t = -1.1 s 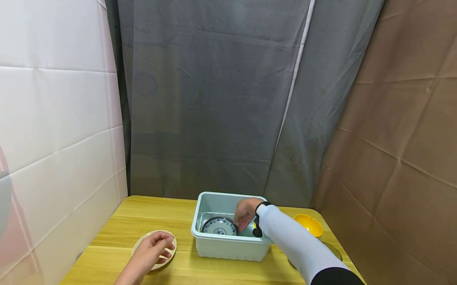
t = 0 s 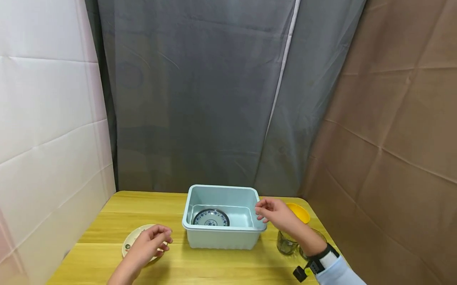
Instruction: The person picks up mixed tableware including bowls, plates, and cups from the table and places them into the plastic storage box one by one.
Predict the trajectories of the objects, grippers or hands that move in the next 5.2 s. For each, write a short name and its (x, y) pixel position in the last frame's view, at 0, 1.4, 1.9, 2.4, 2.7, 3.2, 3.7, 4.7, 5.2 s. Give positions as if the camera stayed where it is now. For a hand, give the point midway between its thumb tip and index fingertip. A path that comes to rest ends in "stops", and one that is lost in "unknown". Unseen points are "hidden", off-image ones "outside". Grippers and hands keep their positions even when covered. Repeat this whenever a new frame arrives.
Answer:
cream floral plate: (139, 239) (139, 239) (139, 239) (148, 243) (149, 243) (147, 240) (143, 238) (179, 238) (204, 242)
left hand: (176, 231) (169, 236) (131, 238) (129, 250) (132, 248) (132, 242) (129, 236) (167, 232) (193, 235)
right hand: (260, 210) (272, 246) (271, 248) (271, 249) (271, 250) (273, 251) (277, 247) (269, 241) (254, 241)

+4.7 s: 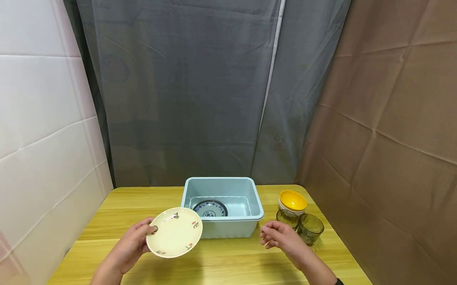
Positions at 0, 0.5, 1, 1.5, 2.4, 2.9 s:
cream floral plate: (174, 232) (200, 234) (219, 241) (220, 241) (233, 220) hidden
left hand: (165, 226) (191, 227) (209, 232) (211, 233) (191, 236) unknown
right hand: (266, 229) (251, 231) (242, 234) (242, 234) (255, 218) unknown

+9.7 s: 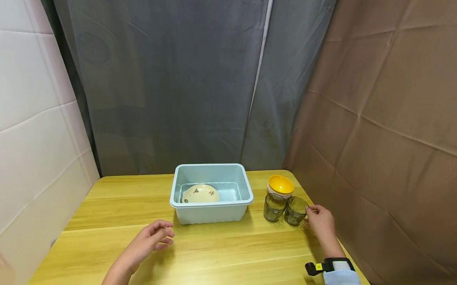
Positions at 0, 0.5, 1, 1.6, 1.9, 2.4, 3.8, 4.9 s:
smoky green glass cup: (296, 211) (296, 212) (296, 217) (279, 224) (256, 225) (225, 229) (205, 233) (201, 225)
left hand: (176, 228) (176, 229) (176, 228) (182, 228) (191, 228) (207, 224) (203, 225) (199, 214)
right hand: (313, 208) (313, 208) (314, 211) (293, 215) (271, 215) (240, 218) (220, 223) (228, 236)

